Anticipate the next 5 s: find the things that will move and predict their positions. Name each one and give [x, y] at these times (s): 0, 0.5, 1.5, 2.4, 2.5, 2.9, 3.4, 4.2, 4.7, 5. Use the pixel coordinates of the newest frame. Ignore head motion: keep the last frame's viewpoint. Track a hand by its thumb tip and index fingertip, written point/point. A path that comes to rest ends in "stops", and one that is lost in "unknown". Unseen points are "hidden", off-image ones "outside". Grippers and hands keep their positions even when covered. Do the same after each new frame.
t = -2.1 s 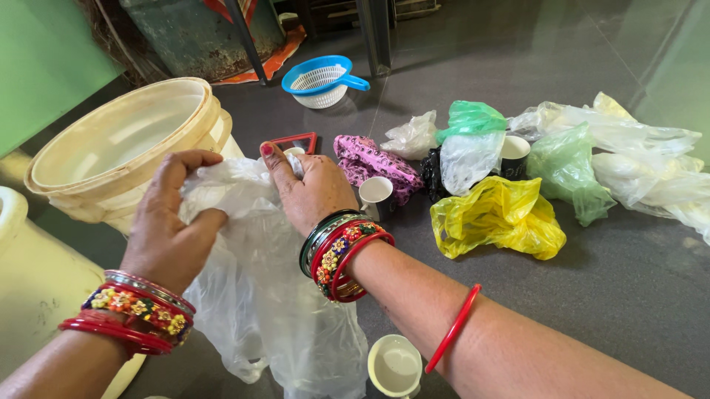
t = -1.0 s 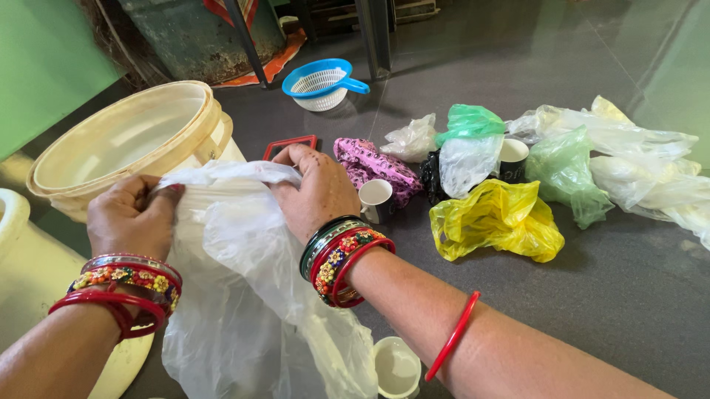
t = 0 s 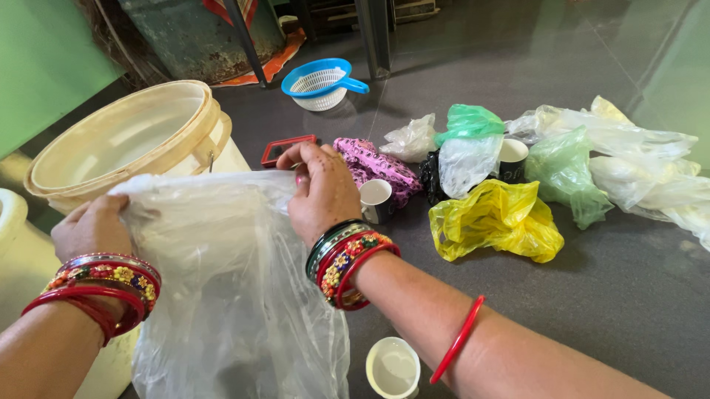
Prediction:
translucent white plastic bag: [235, 283] [255, 277] [250, 243] [254, 231] [254, 231] [247, 238] [232, 201] [261, 202] [264, 208] [261, 211]
left hand: [120, 196]/[122, 196] [223, 219]/[210, 183] [203, 197]/[225, 183] [193, 195]/[212, 194] [196, 192]/[209, 186] [200, 180]/[206, 172] [197, 178]/[206, 174] [207, 176]/[197, 171] [237, 208]/[234, 205] [231, 206]/[238, 195]
right hand: [304, 178]/[285, 167] [289, 168]/[263, 157] [287, 185]/[289, 154] [290, 143]/[299, 143] [284, 142]/[293, 144] [251, 179]/[255, 168] [220, 228]/[244, 183] [279, 178]/[274, 161] [286, 177]/[274, 164] [278, 179]/[269, 163]

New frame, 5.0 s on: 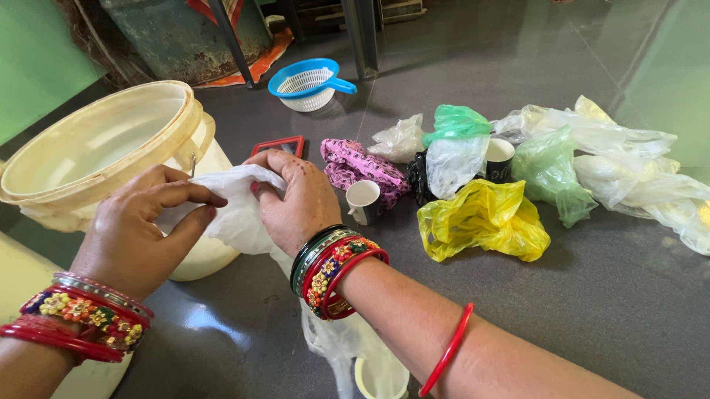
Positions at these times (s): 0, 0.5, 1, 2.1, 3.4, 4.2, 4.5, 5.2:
translucent white plastic bag: [242, 218] [217, 216] [207, 206] [155, 205] [186, 264] [171, 224] [172, 231] [206, 283]
left hand: [210, 214]/[217, 202] [191, 201]/[193, 187] [190, 161]/[190, 168] [91, 163]/[88, 135] [139, 199]/[117, 156] [82, 174]/[50, 130] [50, 168]/[14, 126] [154, 204]/[135, 162]
right hand: [259, 185]/[249, 169] [234, 201]/[233, 182] [211, 230]/[192, 207] [172, 245]/[170, 222] [154, 210]/[159, 186] [207, 281]/[192, 276] [235, 296]/[231, 283] [164, 220]/[173, 202]

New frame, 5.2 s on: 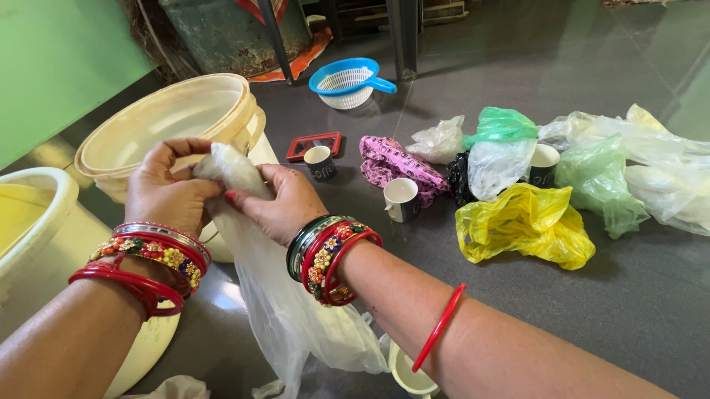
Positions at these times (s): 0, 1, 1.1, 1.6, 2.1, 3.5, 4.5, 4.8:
translucent white plastic bag: [261, 260] [262, 279] [260, 279] [253, 286] [260, 277] [263, 282] [267, 294] [266, 284]
left hand: [220, 184]/[207, 145] [234, 189]/[230, 174] [233, 194]/[232, 179] [227, 204]/[232, 191] [192, 166]/[229, 174] [225, 188]/[213, 181] [224, 220]/[228, 207] [214, 210]/[217, 186]
right hand: [231, 198]/[236, 183] [251, 190]/[260, 203] [256, 188]/[257, 202] [239, 188]/[237, 200] [250, 200]/[248, 192] [233, 216]/[244, 209] [244, 196]/[242, 204] [256, 204]/[258, 199]

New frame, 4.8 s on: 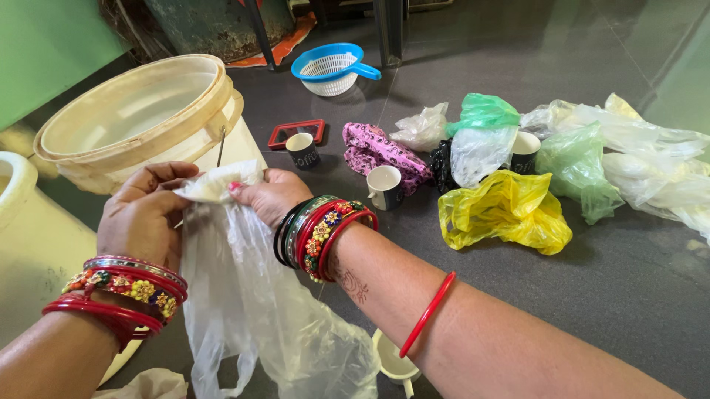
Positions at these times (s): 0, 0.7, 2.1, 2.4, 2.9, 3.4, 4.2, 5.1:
translucent white plastic bag: [244, 272] [248, 265] [244, 265] [241, 267] [251, 263] [258, 252] [238, 252] [245, 260]
left hand: [185, 194]/[188, 169] [213, 183]/[204, 173] [220, 216]/[222, 192] [215, 220]/[214, 198] [243, 211]/[240, 161] [244, 190]/[233, 146] [212, 181]/[203, 165] [230, 222]/[238, 194]
right hand: [232, 189]/[235, 184] [220, 184]/[234, 171] [240, 200]/[225, 204] [222, 165]/[211, 199] [246, 187]/[236, 186] [240, 180]/[234, 164] [216, 213]/[230, 218] [243, 186]/[230, 198]

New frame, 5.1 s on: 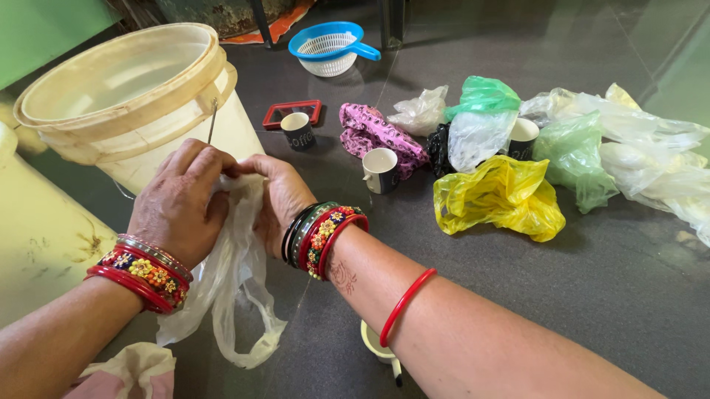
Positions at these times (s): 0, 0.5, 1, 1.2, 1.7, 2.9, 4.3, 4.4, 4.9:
translucent white plastic bag: [236, 238] [230, 222] [235, 226] [231, 192] [226, 188] [219, 191] [227, 192] [227, 191] [232, 188]
left hand: [221, 199]/[230, 170] [199, 156]/[178, 142] [232, 183]/[228, 177] [220, 166]/[215, 168] [204, 154]/[195, 155] [189, 150]/[192, 148] [200, 153]/[200, 152] [206, 155]/[200, 154] [206, 200]/[208, 171]
right hand: [235, 163]/[221, 176] [237, 185]/[231, 182] [235, 197]/[227, 179] [217, 206]/[211, 185] [238, 215]/[229, 204] [204, 238]/[249, 169] [211, 228]/[245, 188] [220, 231]/[233, 210] [218, 212]/[214, 212]

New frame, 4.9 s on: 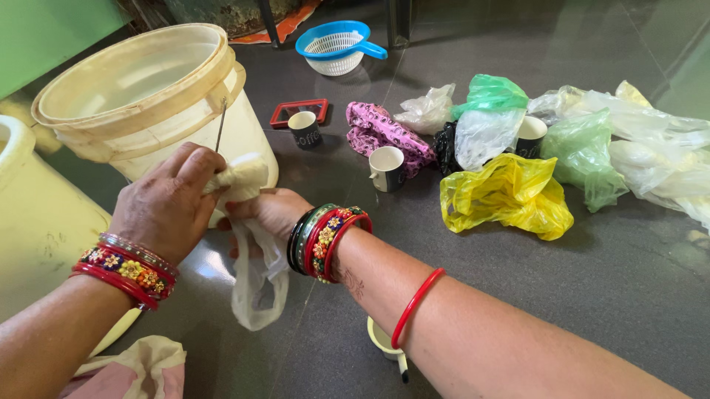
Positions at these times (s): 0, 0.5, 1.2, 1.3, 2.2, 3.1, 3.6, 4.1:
translucent white plastic bag: [242, 186] [244, 206] [238, 194] [234, 191] [226, 178] [247, 177] [241, 171] [258, 183]
left hand: [216, 198]/[219, 169] [221, 210]/[229, 167] [237, 170]/[234, 164] [237, 176]/[233, 168] [227, 171]/[208, 164] [227, 194]/[242, 148] [211, 186]/[231, 144] [221, 206]/[254, 157]
right hand: [228, 209]/[224, 209] [236, 166]/[224, 174] [242, 205]/[226, 187] [239, 207]/[224, 188] [232, 208]/[228, 202] [254, 182]/[243, 183] [229, 200]/[230, 205] [251, 176]/[242, 172]

